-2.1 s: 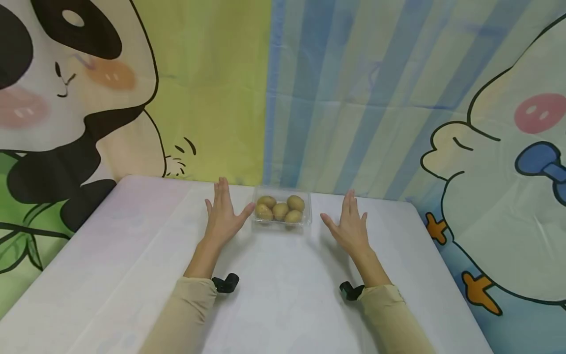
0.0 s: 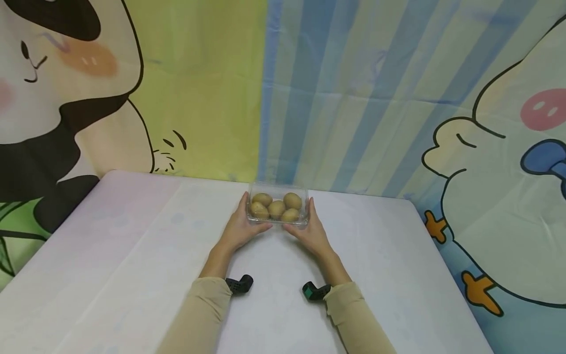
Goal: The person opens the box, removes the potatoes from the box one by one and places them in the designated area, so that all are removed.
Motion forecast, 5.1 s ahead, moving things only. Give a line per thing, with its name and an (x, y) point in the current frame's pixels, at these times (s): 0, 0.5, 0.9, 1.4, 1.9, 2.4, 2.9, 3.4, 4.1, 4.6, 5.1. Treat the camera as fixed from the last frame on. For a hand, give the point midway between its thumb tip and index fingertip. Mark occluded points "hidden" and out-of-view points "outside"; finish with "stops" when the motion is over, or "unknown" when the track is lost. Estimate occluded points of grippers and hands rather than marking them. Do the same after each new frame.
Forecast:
right hand: (297, 211) (296, 212) (297, 213) (302, 213) (305, 210) (299, 211) (300, 208) (302, 195) (314, 183) (309, 186) (293, 202)

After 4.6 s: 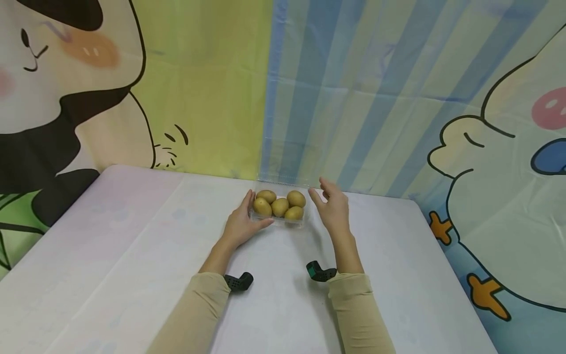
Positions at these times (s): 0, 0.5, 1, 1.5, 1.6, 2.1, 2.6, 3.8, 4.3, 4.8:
right hand: (312, 184) (296, 200) (289, 213) (286, 215) stops

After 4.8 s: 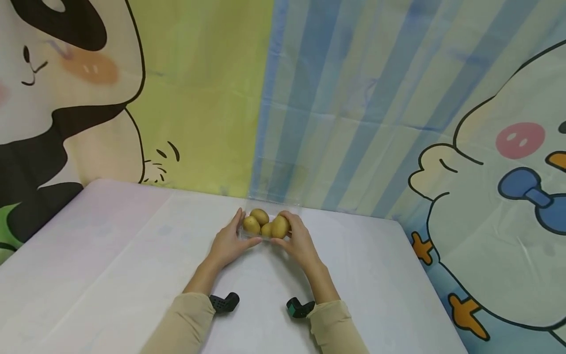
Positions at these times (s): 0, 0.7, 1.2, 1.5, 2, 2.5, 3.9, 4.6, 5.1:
yellow potato: (279, 227) (278, 228) (280, 227) (284, 224) (291, 224) (307, 221) (316, 226) (317, 229) (322, 229)
right hand: (272, 228) (272, 230) (274, 228) (278, 225) (286, 224) (301, 222) (311, 225) (313, 228) (318, 228)

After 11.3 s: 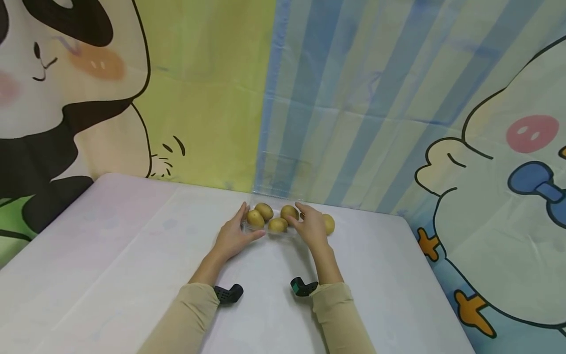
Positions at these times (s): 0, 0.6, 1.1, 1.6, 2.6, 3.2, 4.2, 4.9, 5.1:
yellow potato: (289, 214) (287, 213) (286, 217) (286, 218) (288, 218) (289, 213) (301, 203) stops
right hand: (288, 211) (286, 214) (287, 214) (287, 215) (287, 217) (284, 212) (300, 200) stops

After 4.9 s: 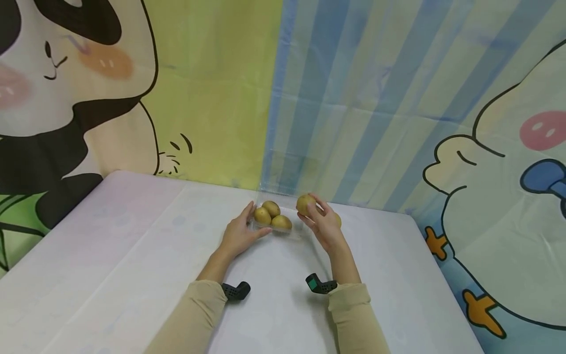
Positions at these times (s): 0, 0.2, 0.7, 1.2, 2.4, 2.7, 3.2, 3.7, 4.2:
yellow potato: (306, 205) (307, 204) (309, 203) (311, 204) (346, 204) (350, 207) (356, 213) (354, 221) (352, 225)
right hand: (306, 199) (305, 202) (305, 203) (308, 204) (343, 203) (348, 206) (354, 212) (352, 219) (350, 223)

